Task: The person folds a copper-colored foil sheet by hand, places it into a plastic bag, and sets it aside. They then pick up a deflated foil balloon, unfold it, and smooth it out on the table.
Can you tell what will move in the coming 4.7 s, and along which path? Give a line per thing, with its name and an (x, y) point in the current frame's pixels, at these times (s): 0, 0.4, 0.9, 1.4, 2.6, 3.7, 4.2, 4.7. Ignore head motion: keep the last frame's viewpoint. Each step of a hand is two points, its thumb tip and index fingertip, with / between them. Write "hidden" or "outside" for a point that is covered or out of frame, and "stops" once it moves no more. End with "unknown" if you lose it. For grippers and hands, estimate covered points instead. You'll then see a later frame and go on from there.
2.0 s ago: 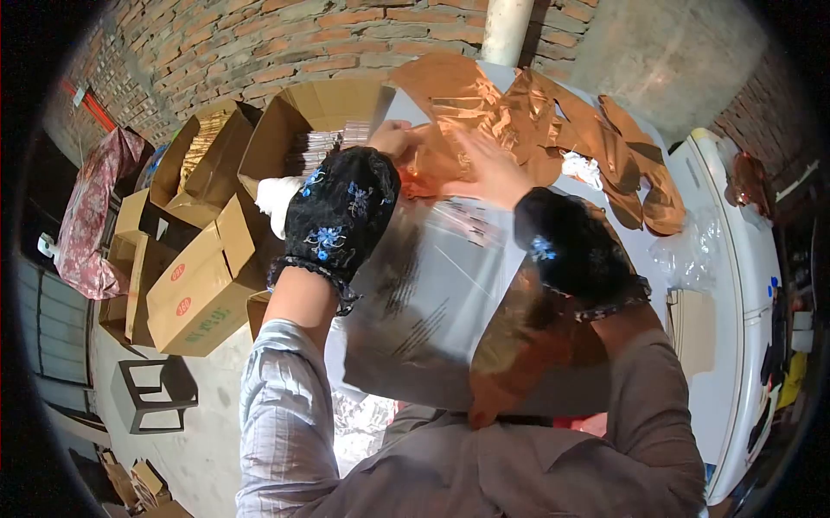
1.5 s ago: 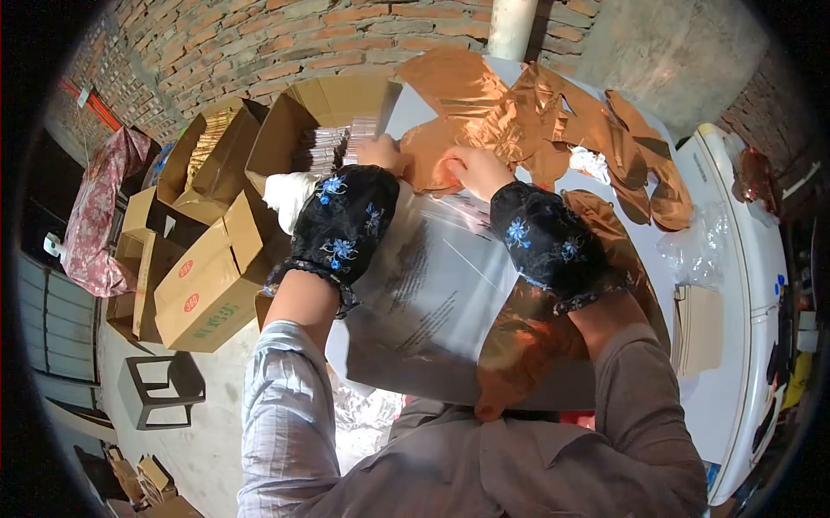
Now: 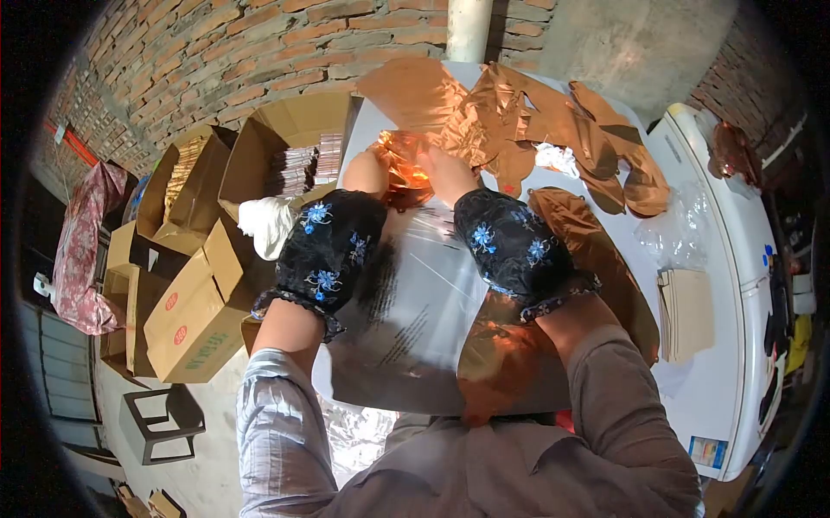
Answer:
copper foil balloon, rounded shape: (425, 127) (421, 127) (421, 127) (422, 126) (548, 52) (551, 346) (550, 343) (544, 348)
left hand: (383, 160)/(377, 154) (385, 146)/(374, 145) (393, 130)/(391, 143) (434, 167)/(421, 163) (436, 168)/(425, 149) (496, 397)/(504, 344) (497, 402)/(515, 352) (494, 401)/(513, 355)
right hand: (419, 156)/(429, 162) (421, 154)/(431, 165) (407, 167)/(418, 153) (428, 149)/(429, 158) outside (570, 437)/(588, 402) (599, 384)/(583, 380) (584, 388)/(577, 377)

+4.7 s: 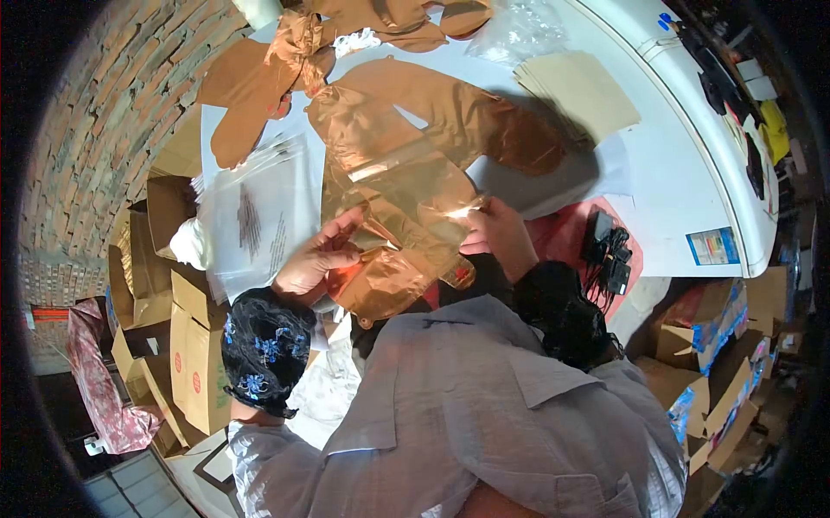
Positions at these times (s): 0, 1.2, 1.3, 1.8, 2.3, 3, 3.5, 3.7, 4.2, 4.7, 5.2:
copper foil balloon, rounded shape: (389, 192) (401, 168) (401, 168) (402, 173) (403, 171) (402, 169) stops
left hand: (357, 262)/(364, 213) (356, 232)/(366, 184) (355, 229)/(362, 184) (345, 251)/(350, 203) (350, 249)/(357, 198) (351, 251)/(360, 201) (354, 252)/(359, 202) (353, 250)/(359, 203) (297, 222)/(306, 197) (302, 228)/(306, 196) (284, 245)/(283, 221)
right hand: (470, 212)/(463, 206) (474, 194)/(469, 194) (474, 195)/(469, 195) (474, 195)/(468, 192) (477, 192)/(469, 192) (507, 178)/(502, 184) (508, 178)/(501, 182) (511, 178)/(501, 181) (510, 177)/(501, 181) (446, 57)/(446, 53) (397, 35)/(398, 28)

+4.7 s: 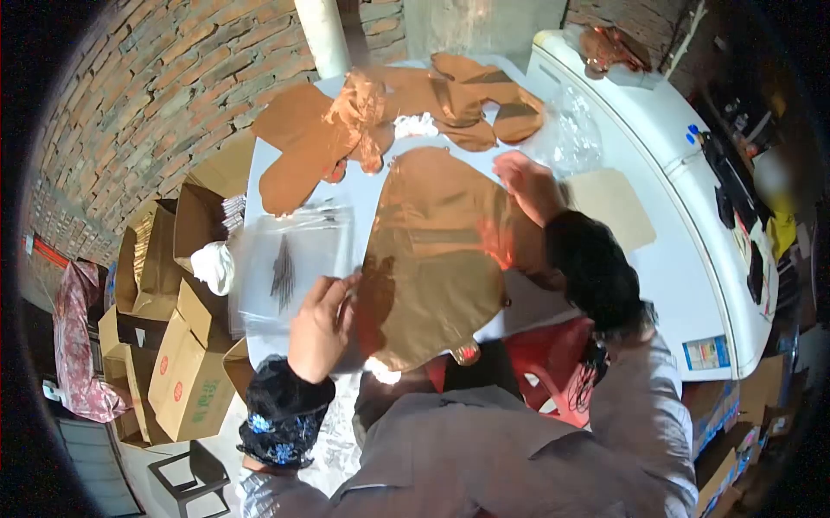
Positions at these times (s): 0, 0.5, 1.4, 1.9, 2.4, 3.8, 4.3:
copper foil balloon with long lobes: (467, 98) (466, 89) (471, 95) (474, 91) (471, 93) (481, 81) (484, 57)
left hand: (347, 304)/(357, 277) (325, 313)/(328, 292) (328, 310)/(333, 292) (326, 311)/(332, 291) (330, 309)/(336, 290) (341, 302)/(347, 282) (343, 298)/(350, 281)
right hand: (499, 168)/(499, 163) (453, 128)/(456, 119) (506, 117)/(513, 116) (509, 82)/(523, 86) (507, 147)/(508, 127) (512, 58)/(523, 54) outside

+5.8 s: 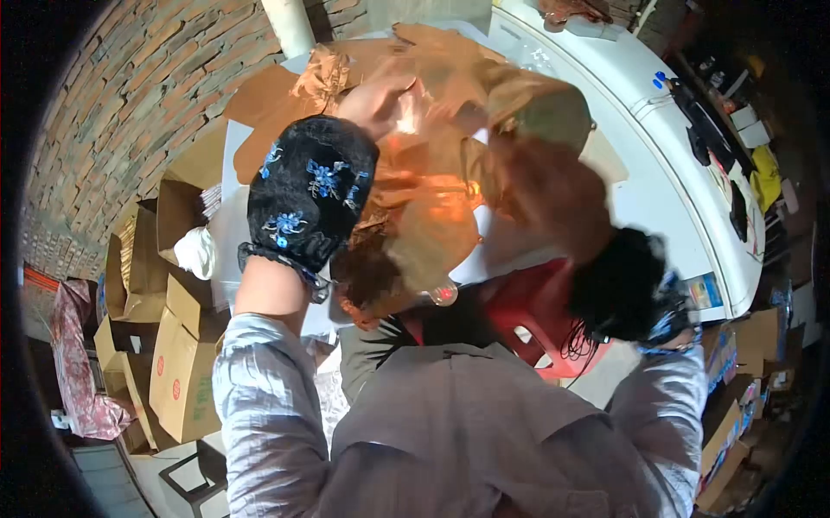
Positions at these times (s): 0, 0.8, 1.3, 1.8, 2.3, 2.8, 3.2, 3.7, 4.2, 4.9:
copper foil balloon with long lobes: (473, 117) (426, 186) (430, 196) (425, 192) (422, 194) (425, 208) (426, 201) (424, 198) (426, 199) (423, 207)
left hand: (405, 88)/(401, 62) (371, 169)/(363, 143) (363, 173)/(350, 137) (338, 170)/(329, 146) (344, 166)/(348, 147) (435, 262)/(439, 220) (428, 251)/(429, 210) (427, 251)/(431, 207) (431, 255)/(434, 205) (404, 307)/(419, 272)
right hand: (512, 174)/(496, 152) (406, 297)/(394, 273) (411, 317)/(393, 288) (393, 325)/(383, 293) (373, 327)/(367, 293) (459, 347)/(455, 333) (467, 344)/(463, 331) (466, 342)/(462, 331) (473, 332)/(470, 321) (476, 317)/(469, 311)

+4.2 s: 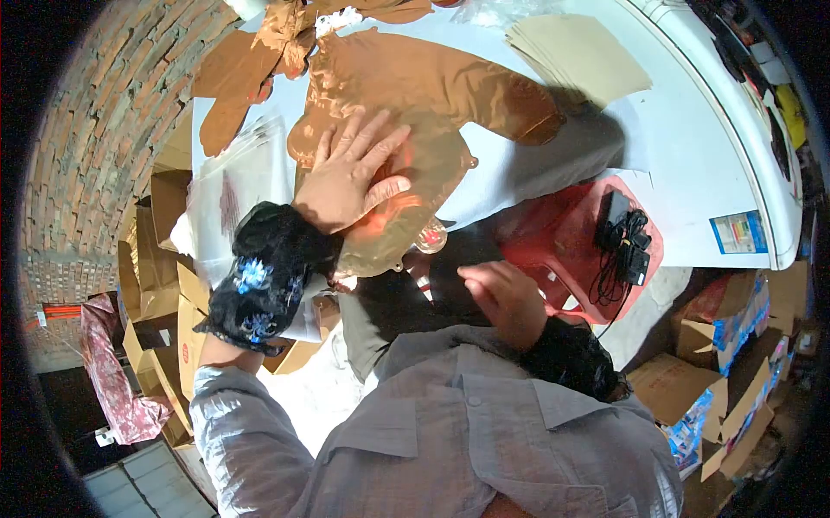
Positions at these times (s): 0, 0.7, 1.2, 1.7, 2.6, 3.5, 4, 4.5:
copper foil balloon with long lobes: (389, 123) (387, 133) (378, 139) (377, 135) (382, 129) (383, 126) (378, 125) (371, 118)
left hand: (406, 191)/(402, 129) (382, 259)/(391, 215) (384, 258)/(385, 214) (383, 255)/(371, 213) (383, 248)/(378, 207) (394, 244)/(389, 204) (401, 250)/(392, 199) (323, 132)/(303, 103)
right hand: (472, 283)/(467, 269) (475, 263)/(467, 257) (477, 264)/(471, 258) (474, 268)/(468, 261) (475, 270)/(468, 263) (475, 271)/(469, 262) (493, 245)/(485, 238) (414, 66)/(414, 60)

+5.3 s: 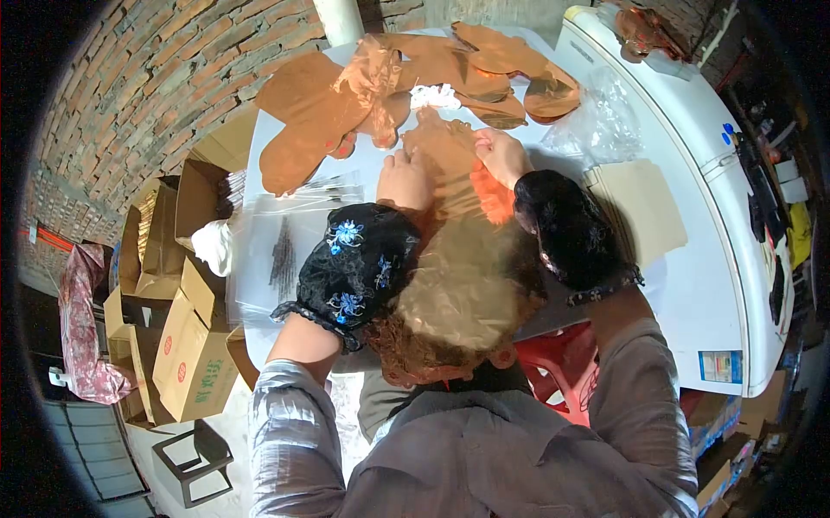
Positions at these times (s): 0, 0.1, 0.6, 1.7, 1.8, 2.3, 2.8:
copper foil balloon with long lobes: (456, 233) (457, 234) (457, 234) (498, 271) (502, 274) (499, 260) (497, 256)
left hand: (424, 179)/(416, 154) (426, 177)/(417, 150) (425, 179)/(417, 156) (439, 349)/(446, 309) (447, 375)/(455, 328) (447, 377)/(472, 337) (456, 363)/(477, 333)
right hand: (479, 143)/(474, 135) (479, 144)/(475, 137) (474, 145)/(474, 143) (560, 324)/(558, 308) (563, 326)/(562, 309) (558, 332)/(563, 317) (553, 333)/(554, 321)

